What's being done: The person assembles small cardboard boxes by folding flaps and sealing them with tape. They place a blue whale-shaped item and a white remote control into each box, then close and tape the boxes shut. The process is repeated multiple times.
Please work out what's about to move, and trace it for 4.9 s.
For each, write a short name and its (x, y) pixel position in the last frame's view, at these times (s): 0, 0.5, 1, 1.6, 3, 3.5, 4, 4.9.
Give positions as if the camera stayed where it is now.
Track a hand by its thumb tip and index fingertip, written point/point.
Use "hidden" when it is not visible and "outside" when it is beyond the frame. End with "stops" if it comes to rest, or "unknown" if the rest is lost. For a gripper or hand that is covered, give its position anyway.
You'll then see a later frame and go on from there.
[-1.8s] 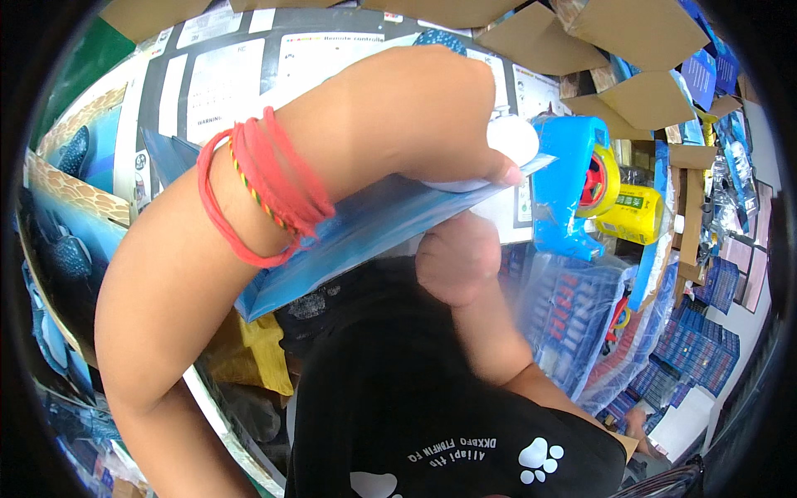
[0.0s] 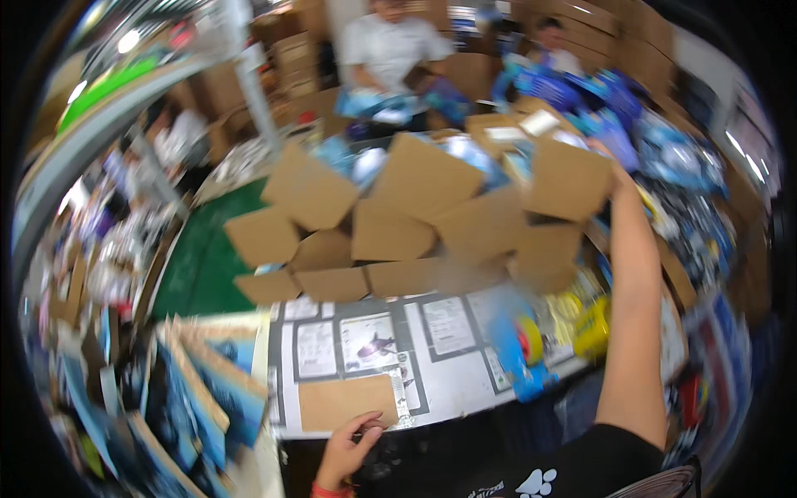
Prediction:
blue cardboard display insert with whale toy: (567, 178) (571, 211) stops
blue cardboard display insert with whale toy: (174, 392) (174, 392) (174, 466) (160, 482) (446, 311) (434, 305) (393, 318) (388, 285)
left hand: (380, 431)/(380, 413) (178, 466)/(163, 456) (193, 450)/(163, 438) (196, 497)/(166, 481) (358, 326)/(315, 293) (339, 357)/(341, 314) (349, 396)/(322, 347) (358, 349)/(348, 321)

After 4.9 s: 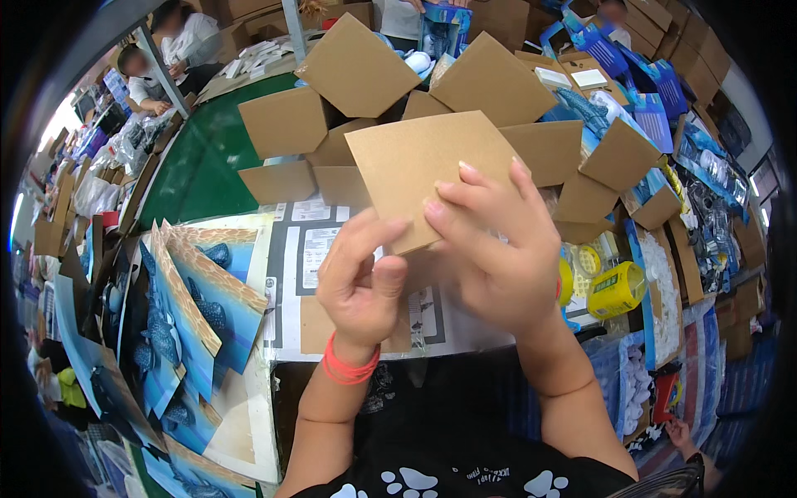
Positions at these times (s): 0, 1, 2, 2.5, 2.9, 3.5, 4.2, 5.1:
blue cardboard display insert with whale toy: (430, 187) (439, 223) (406, 209) (456, 217) (466, 220) (468, 222) (463, 215) (444, 200)
left hand: (407, 258)/(393, 221) (353, 301)/(338, 261) (307, 253)/(296, 220) (421, 291)/(414, 266) (457, 304)/(450, 272) (462, 306)/(455, 275) (456, 308)/(456, 274) (441, 287)/(426, 253)
right hand: (445, 246)/(433, 213) (563, 308)/(562, 303) (569, 342)/(565, 346) (566, 339)/(567, 338) (491, 320)/(476, 313) (484, 302)/(473, 306) (492, 285)/(469, 292) (438, 275)/(445, 259)

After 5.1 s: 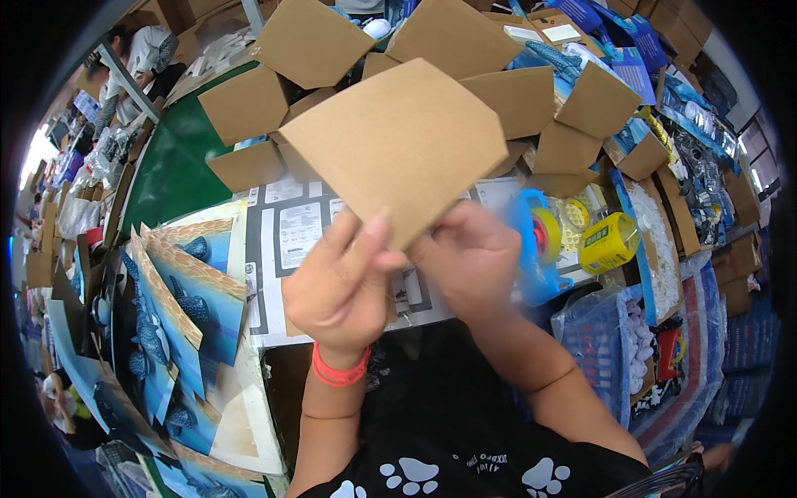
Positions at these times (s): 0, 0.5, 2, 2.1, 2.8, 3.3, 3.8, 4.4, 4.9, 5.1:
blue cardboard display insert with whale toy: (398, 149) (362, 140) (422, 173) (420, 174) (391, 147) (391, 142) (389, 140) (389, 140) (381, 146) (370, 150)
left hand: (405, 243)/(383, 207) (383, 227)/(361, 197) (400, 173)/(405, 133) (390, 168)/(403, 131) (438, 170)/(434, 150) (459, 173)/(453, 152) (453, 180)/(448, 156) (429, 200)/(450, 164) (405, 206)/(419, 155) (420, 235)/(406, 196)
right hand: (402, 231)/(409, 214) (394, 233)/(383, 191) (560, 271)/(557, 276) (565, 286)/(560, 291) (551, 240)/(554, 246) (487, 127)/(480, 152) (496, 149)/(488, 180) (461, 181)/(471, 193) (455, 209)/(470, 146) (446, 170)/(443, 137)

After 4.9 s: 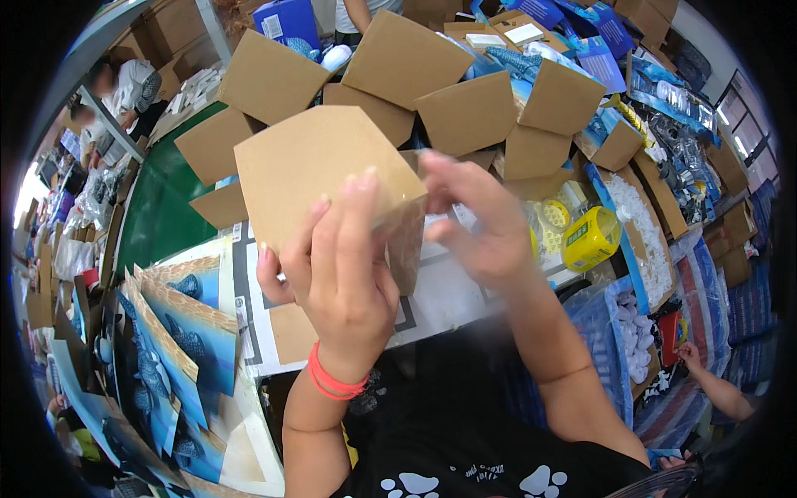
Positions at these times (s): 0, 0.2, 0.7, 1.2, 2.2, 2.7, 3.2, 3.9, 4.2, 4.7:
blue cardboard display insert with whale toy: (334, 181) (325, 185) (395, 269) (322, 303) (321, 281) (323, 278) (328, 283) (348, 288) (342, 294) (343, 292)
left hand: (365, 234)/(367, 185) (385, 260)/(358, 227) (405, 397)/(393, 423) (244, 374)/(233, 362) (380, 325)/(330, 255) (341, 302)/(329, 256) (346, 299)/(330, 248) (297, 299)/(279, 254) (289, 293)/(276, 247) (287, 289)/(274, 246)
right hand: (413, 232)/(419, 169) (401, 194)/(392, 164) (527, 186)/(512, 166) (462, 262)/(436, 249) (355, 284)/(398, 253) (338, 288)/(356, 255) (340, 313)/(366, 247) (538, 291)/(534, 288) (535, 284)/(535, 286) (544, 303)/(539, 310)

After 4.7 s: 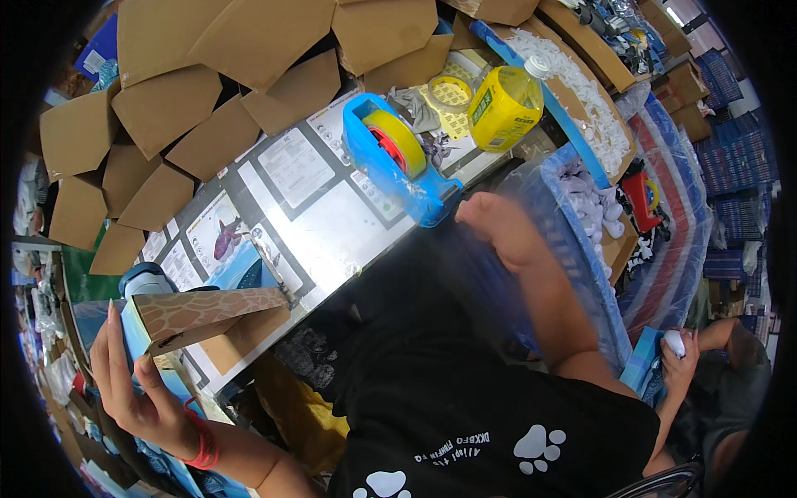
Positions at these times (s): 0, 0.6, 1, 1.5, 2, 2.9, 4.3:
blue cardboard display insert with whale toy: (189, 314) (150, 330) (142, 342) (147, 338) (150, 326) (187, 306) (138, 330)
left hand: (134, 349)/(112, 310) (171, 335)/(128, 300) (169, 339)/(128, 309) (172, 344)/(133, 312) (167, 332)/(148, 289) (127, 308)/(108, 289) (159, 300)/(118, 296)
right hand: (459, 208)/(457, 218) (314, 222)/(337, 212) (172, 309)/(193, 285) (181, 317)/(218, 290) (269, 263)/(287, 258) (447, 178)/(451, 183) (157, 272)/(181, 267)

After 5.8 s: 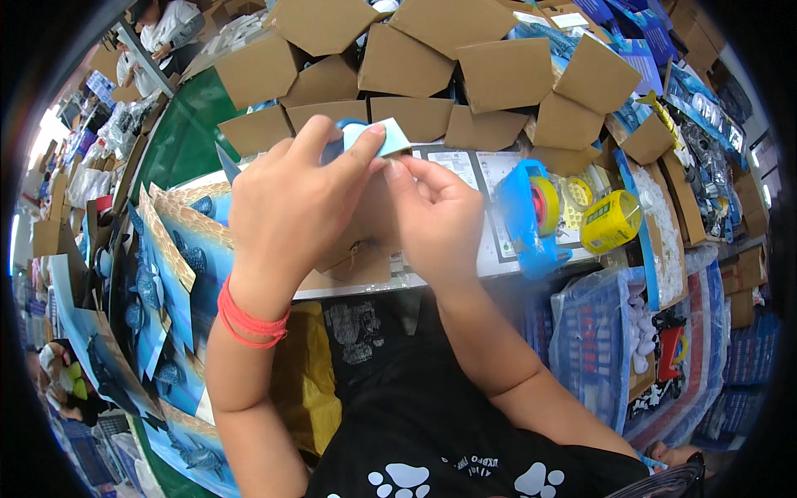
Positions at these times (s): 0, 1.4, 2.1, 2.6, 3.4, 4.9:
blue cardboard display insert with whale toy: (355, 199) (305, 155) (375, 206) stops
white remote control: hidden hidden hidden (677, 344) (435, 303) (372, 236)
left hand: (362, 164)/(375, 131) (239, 244)/(208, 210) (350, 253)/(318, 251) (440, 255)/(432, 252) (430, 294)/(427, 254) (401, 275)/(403, 263)
right hand: (390, 167)/(386, 169) (489, 121)/(486, 88) (639, 345)/(652, 349) (675, 354)/(687, 354) (656, 257)/(661, 263) (414, 278)/(409, 257)

